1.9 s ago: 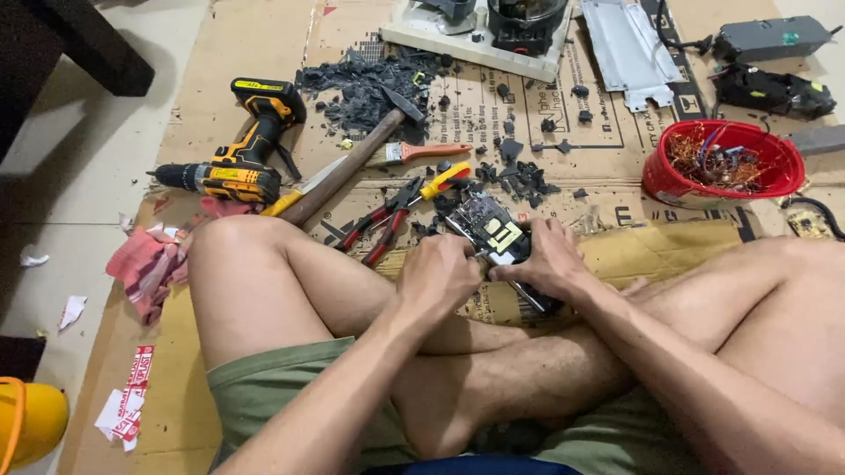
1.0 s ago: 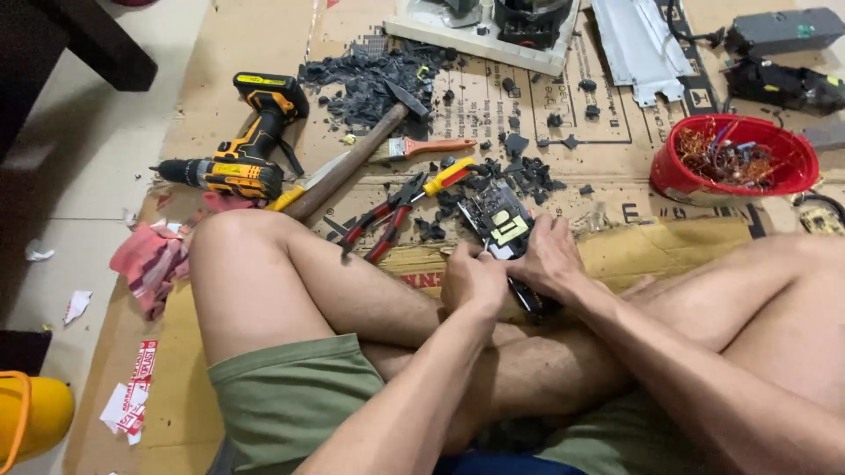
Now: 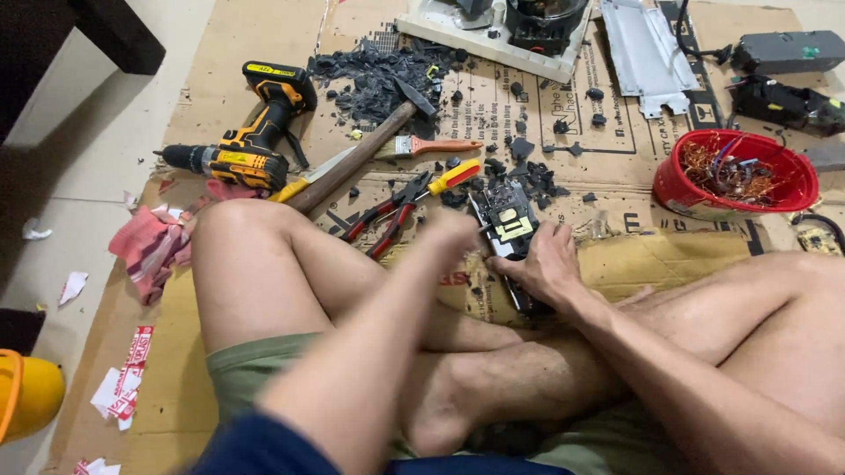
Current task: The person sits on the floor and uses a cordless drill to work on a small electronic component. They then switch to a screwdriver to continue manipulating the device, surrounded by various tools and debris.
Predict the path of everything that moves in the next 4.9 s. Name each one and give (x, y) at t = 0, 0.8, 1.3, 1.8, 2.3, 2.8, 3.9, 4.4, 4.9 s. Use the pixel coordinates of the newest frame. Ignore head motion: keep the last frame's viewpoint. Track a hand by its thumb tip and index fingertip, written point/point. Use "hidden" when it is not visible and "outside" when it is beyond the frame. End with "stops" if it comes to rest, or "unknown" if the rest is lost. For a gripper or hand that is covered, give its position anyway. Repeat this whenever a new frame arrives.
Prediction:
left hand: (467, 223)/(465, 229) (497, 258)/(493, 259) (477, 278)/(474, 272) (467, 277)/(472, 276) (462, 274)/(472, 271) (498, 237)/(479, 244) (478, 260)/(469, 259) (472, 243)/(468, 270) (465, 270)/(473, 267)
right hand: (491, 262)/(539, 233) (509, 282)/(521, 229) (492, 279)/(517, 240) (490, 275)/(517, 240) (493, 268)/(520, 229) (498, 272)/(526, 207) (498, 261)/(526, 207) (504, 269)/(520, 206) (495, 255)/(523, 211)

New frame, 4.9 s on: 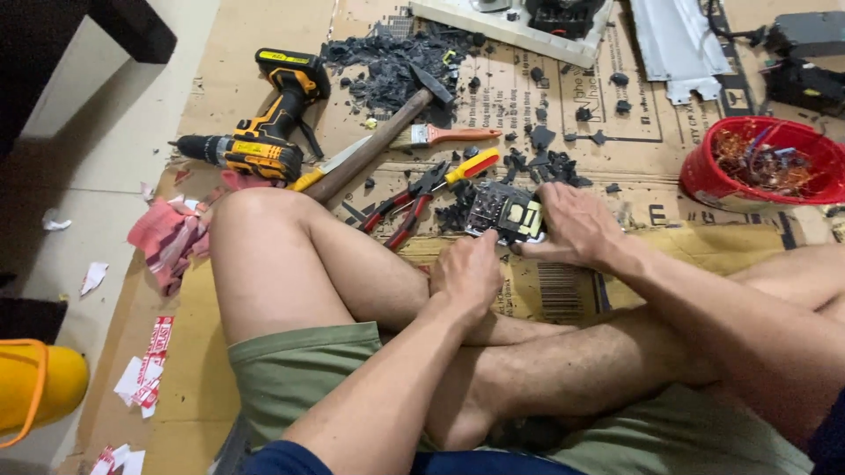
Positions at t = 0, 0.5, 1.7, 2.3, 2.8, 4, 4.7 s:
black circuit board with yellow parts: (527, 219) (527, 216) (532, 205) (591, 168) (600, 164) (588, 170) (569, 194)
red and black pliers: (408, 202) (408, 202) (408, 202) (430, 178) (431, 174) (477, 194) (469, 197)
left hand: (487, 261)/(494, 258) (488, 262)/(494, 256) (490, 258)/(501, 245) (439, 210)/(400, 186) (416, 198)/(402, 194) (461, 215)/(458, 218) (452, 227)/(447, 229)
right hand: (518, 245)/(546, 201) (523, 240)/(547, 204) (529, 228)/(556, 201) (574, 212)/(628, 161) (579, 208)/(639, 149) (562, 219)/(603, 157) (544, 231)/(569, 198)

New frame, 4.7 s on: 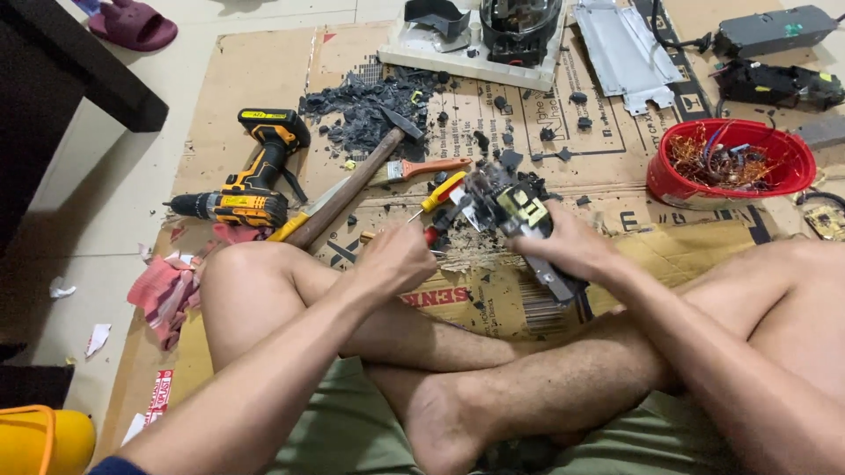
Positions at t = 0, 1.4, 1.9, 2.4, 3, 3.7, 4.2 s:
yellow and black cordless drill: (255, 178) (255, 178) (255, 178) (255, 178) (255, 178) (268, 168) (322, 174)
black circuit board with yellow parts: (524, 218) (556, 184) (582, 194) stops
small metal plate component: (469, 211) (469, 211) (531, 226) (491, 239) (522, 230) (504, 224) (520, 229)
red and black pliers: (434, 230) (460, 241) (445, 241) (351, 221) stops
yellow and red screwdriver: (437, 197) (437, 197) (437, 197) (435, 196) (443, 248) (462, 231) (462, 231)
left hand: (423, 259)/(420, 261) (456, 269)/(457, 262) (451, 270)/(440, 274) (416, 213)/(405, 200) (414, 222)/(411, 227) (275, 190)/(264, 200) (298, 175)/(258, 194)
right hand: (505, 254)/(531, 219) (530, 182)/(542, 180) (541, 205)/(551, 210) (507, 259)/(516, 247) (534, 220)/(534, 226) stops

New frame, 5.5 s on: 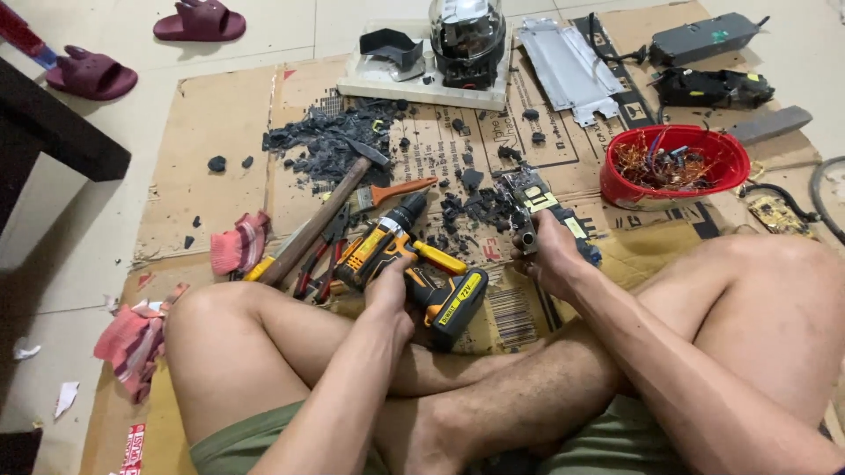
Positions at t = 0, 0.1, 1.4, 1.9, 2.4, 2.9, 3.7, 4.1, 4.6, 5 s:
yellow and black cordless drill: (407, 270) (411, 275) (419, 328) (414, 332) (412, 323) (409, 321) (425, 342) (427, 344) stops
small metal plate component: (524, 234) (529, 236) (509, 257) (508, 256) (514, 255) (516, 257) (520, 259) stops
left hand: (418, 245)/(401, 271) (421, 240)/(409, 262) (458, 302)/(458, 307) (450, 303)/(456, 306) (446, 298)/(452, 294) (438, 296)/(444, 296) (456, 306)/(460, 310) (460, 307)/(463, 309) (467, 304)/(466, 310) (467, 305)/(466, 311)
right hand: (535, 217)/(523, 231) (539, 215)/(524, 227) (512, 223)/(495, 237) (511, 221)/(495, 238) (516, 230)/(507, 242) (516, 229)/(503, 245) (519, 233)/(510, 249) stops

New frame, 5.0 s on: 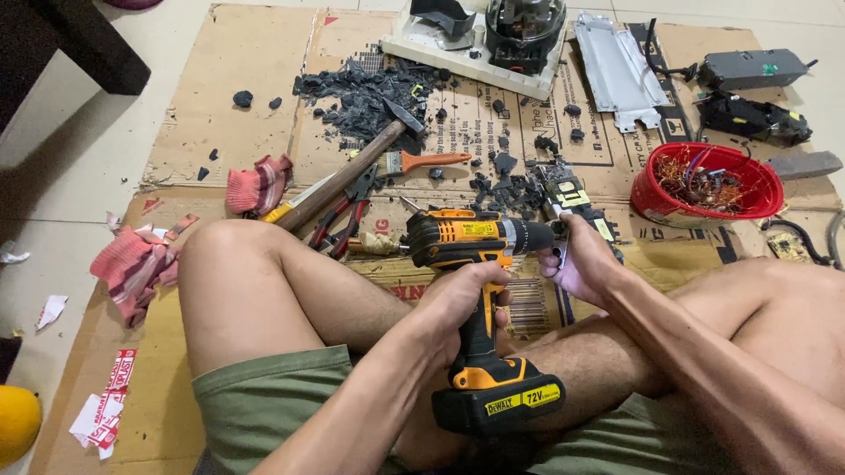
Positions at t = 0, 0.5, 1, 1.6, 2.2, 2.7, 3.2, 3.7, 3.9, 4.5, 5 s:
yellow and black cordless drill: (475, 307) (476, 307) (486, 309) (422, 304) (422, 317) (437, 313) (454, 316) stops
small metal plate component: (560, 245) (562, 245) (564, 251) (558, 240) (540, 271) stops
left hand: (509, 277)/(502, 284) (510, 278)/(502, 284) (518, 282)/(506, 288) (448, 274)/(458, 275) (446, 277)/(456, 284) (470, 284)/(463, 293) (493, 295)/(482, 302) (489, 297)/(481, 305) (489, 297)/(479, 307) (496, 300)/(481, 309) (494, 307)/(483, 309)
right hand: (561, 216)/(547, 229) (564, 216)/(549, 232) (562, 217)/(545, 237) (552, 199)/(548, 227) (528, 239)/(531, 252) (568, 226)/(534, 246) (560, 224)/(530, 246) (556, 228)/(543, 245) (550, 222)/(536, 242) (544, 224)/(533, 245) (544, 223)/(528, 247)

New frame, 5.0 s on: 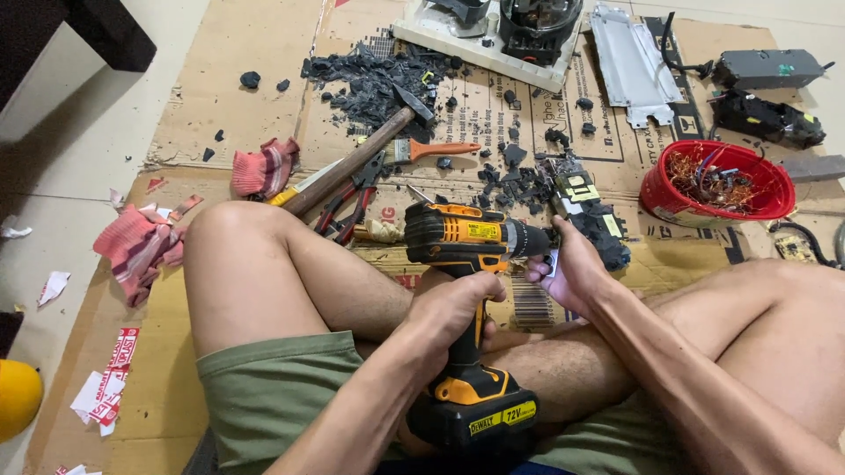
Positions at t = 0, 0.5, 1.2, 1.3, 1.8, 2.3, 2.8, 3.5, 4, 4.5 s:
left hand: (505, 297)/(491, 299) (505, 299)/(491, 301) (497, 289)/(485, 296) (497, 287)/(486, 297) (497, 287)/(483, 297) (496, 272)/(472, 285) (493, 265)/(475, 282) (512, 290)/(493, 301) stops

